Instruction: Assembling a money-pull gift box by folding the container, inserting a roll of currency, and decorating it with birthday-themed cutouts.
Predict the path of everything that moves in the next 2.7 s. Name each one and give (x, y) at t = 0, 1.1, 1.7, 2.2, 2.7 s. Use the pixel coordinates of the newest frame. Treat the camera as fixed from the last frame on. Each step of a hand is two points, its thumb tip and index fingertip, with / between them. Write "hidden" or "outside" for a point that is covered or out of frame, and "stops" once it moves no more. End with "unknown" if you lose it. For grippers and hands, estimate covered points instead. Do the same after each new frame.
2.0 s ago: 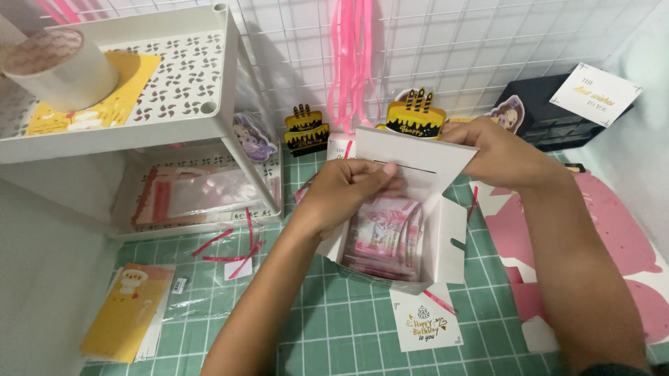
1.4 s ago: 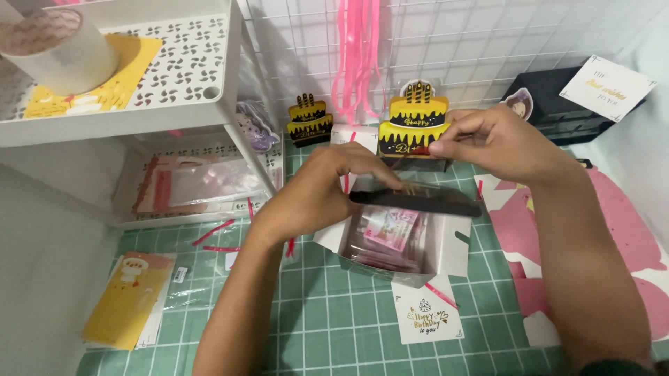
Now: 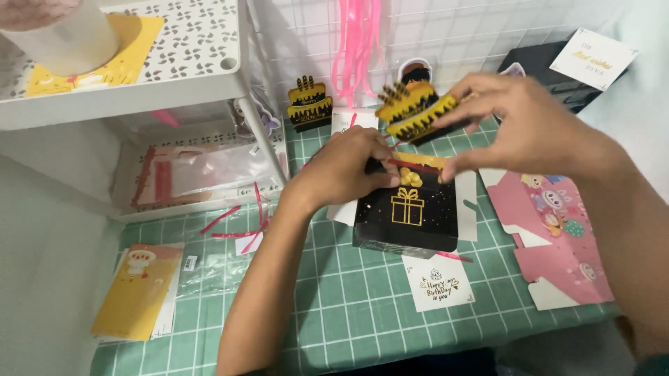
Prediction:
yellow and black cake cutout: (418, 113) (491, 141) hidden hidden hidden
chain of pink banknotes in plastic: hidden (424, 174) (421, 170) (417, 183) (410, 183)
red tape backing strip: (414, 165) (440, 113) (447, 105) (437, 188) (421, 150)
left hand: (396, 183)/(396, 178) (408, 191)/(391, 182) (399, 208)/(397, 167) (385, 253)/(396, 160) (383, 259)/(392, 162)
right hand: (441, 174)/(436, 126) (500, 135)/(501, 142) (429, 172)/(436, 157) (412, 191)/(414, 182) (410, 173)/(409, 174)

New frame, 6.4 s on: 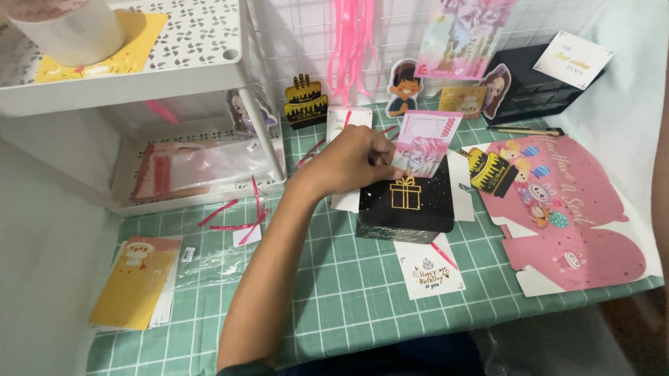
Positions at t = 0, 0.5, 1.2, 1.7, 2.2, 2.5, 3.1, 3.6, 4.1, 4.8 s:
black and gold gift box: (406, 197) (405, 198) (406, 200) (404, 200) (405, 197) (406, 199) (408, 194) (405, 192) (411, 187) (411, 179)
chain of pink banknotes in plastic: (444, 94) (449, 92) (461, 71) (447, 99) (440, 121) (441, 111) (442, 112) (431, 131) (432, 125) (431, 124)
red tape backing strip: hidden hidden hidden hidden outside outside outside (469, 56) (475, 39) (468, 52)
left hand: (393, 175)/(387, 173) (398, 172)/(392, 168) (414, 180)/(374, 168) (411, 176)/(406, 178) (391, 167)/(378, 170) (407, 184)/(379, 175) (409, 166)/(400, 172) (397, 175)/(391, 166) (413, 158)/(393, 164) (401, 159)/(389, 157)

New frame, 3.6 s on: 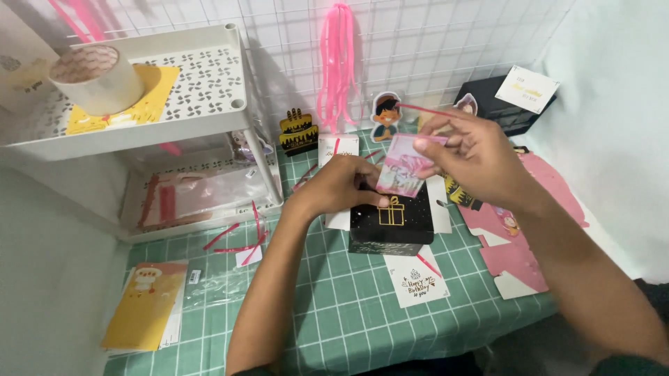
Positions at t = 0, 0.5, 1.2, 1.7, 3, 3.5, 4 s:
black and gold gift box: (391, 215) (393, 214) (393, 211) (395, 207) stops
chain of pink banknotes in plastic: (408, 165) (406, 164) (406, 166) (403, 167) (396, 170) (394, 179) (392, 185)
red tape backing strip: (431, 111) (435, 98) (432, 104) (418, 101) (401, 129) (399, 150) (400, 161)
left hand: (383, 201)/(378, 193) (395, 187)/(379, 192) (386, 187)/(375, 186) (390, 235)/(389, 158) (387, 163)/(380, 168) (383, 173)/(382, 170) (379, 184)/(378, 178)
right hand: (422, 145)/(417, 139) (415, 154)/(415, 142) (412, 151)/(406, 147) (411, 150)/(402, 146) (407, 159)/(404, 161) (406, 168)/(402, 165) (402, 177)/(397, 168)

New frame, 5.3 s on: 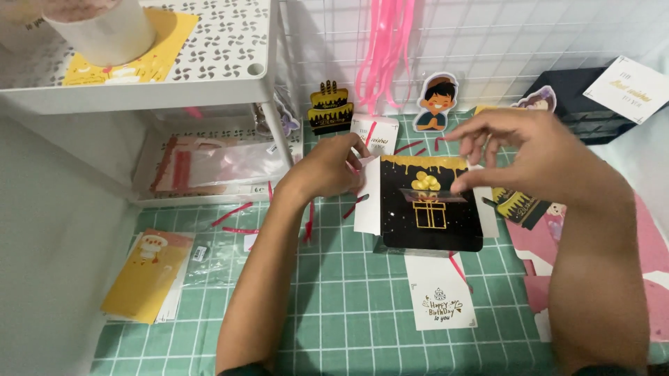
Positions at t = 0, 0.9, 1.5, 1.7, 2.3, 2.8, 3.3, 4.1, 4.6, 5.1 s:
black and gold gift box: (426, 206) (426, 206) (426, 206) (424, 211) (423, 212) (428, 211) (419, 211) (412, 211) (419, 204) (421, 211)
left hand: (354, 182)/(364, 165) (336, 196)/(339, 192) (352, 199)/(347, 198) (345, 220)/(349, 214) (381, 269)/(382, 233) (408, 259)/(393, 237) (399, 254)/(373, 253) (391, 251)/(372, 257) (399, 258)/(377, 256) (385, 270)/(377, 253)
right hand: (459, 190)/(450, 140) (501, 227)/(500, 214) (480, 241)/(478, 216) (482, 238)/(476, 217) (482, 241)/(481, 238) (471, 269)/(468, 267) (475, 232)/(470, 217) (472, 222)/(476, 220) (474, 244)/(473, 243) (485, 240)/(475, 230)

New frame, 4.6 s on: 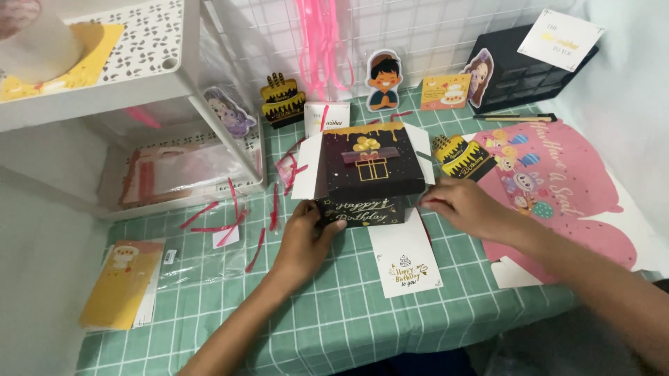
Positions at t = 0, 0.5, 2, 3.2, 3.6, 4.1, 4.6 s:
single pink banknote in clear sleeve: (287, 169) (287, 169) (287, 169) (271, 176) (271, 172) (276, 171) (260, 168)
left hand: (346, 226)/(329, 229) (336, 240)/(327, 225) (328, 208)/(305, 201) (248, 177)/(250, 178) (236, 173)/(230, 180) (238, 193)/(228, 192) (228, 197)/(230, 174)
right hand: (422, 205)/(423, 206) (433, 200)/(423, 193) (443, 169)/(441, 169) (254, 167)/(260, 140) (326, 134)/(323, 135) (279, 173)/(260, 162) (257, 167)/(227, 156)

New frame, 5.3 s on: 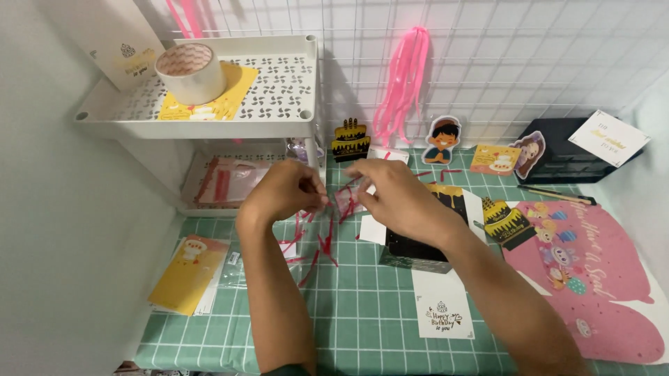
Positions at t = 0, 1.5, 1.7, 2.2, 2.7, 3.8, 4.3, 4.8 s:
black and gold gift box: (420, 242) (420, 242) (420, 242) (420, 242) (420, 242) (511, 224) (514, 218) (496, 228)
single pink banknote in clear sleeve: (349, 200) (349, 200) (349, 200) (349, 200) hidden (382, 189) (370, 194) (370, 194)
left hand: (324, 208)/(326, 203) (331, 227)/(336, 186) (331, 225)/(334, 213) (339, 221)/(338, 200) (355, 215)/(362, 213) (364, 199)/(367, 204) (442, 228)/(455, 173) (440, 227)/(452, 209)
right hand: (361, 198)/(346, 183) (336, 223)/(329, 165) (336, 232)/(334, 177) (364, 183)/(355, 166) (353, 199)/(360, 163) (526, 264)/(508, 163) (535, 253)/(521, 153) (519, 284)/(498, 189)

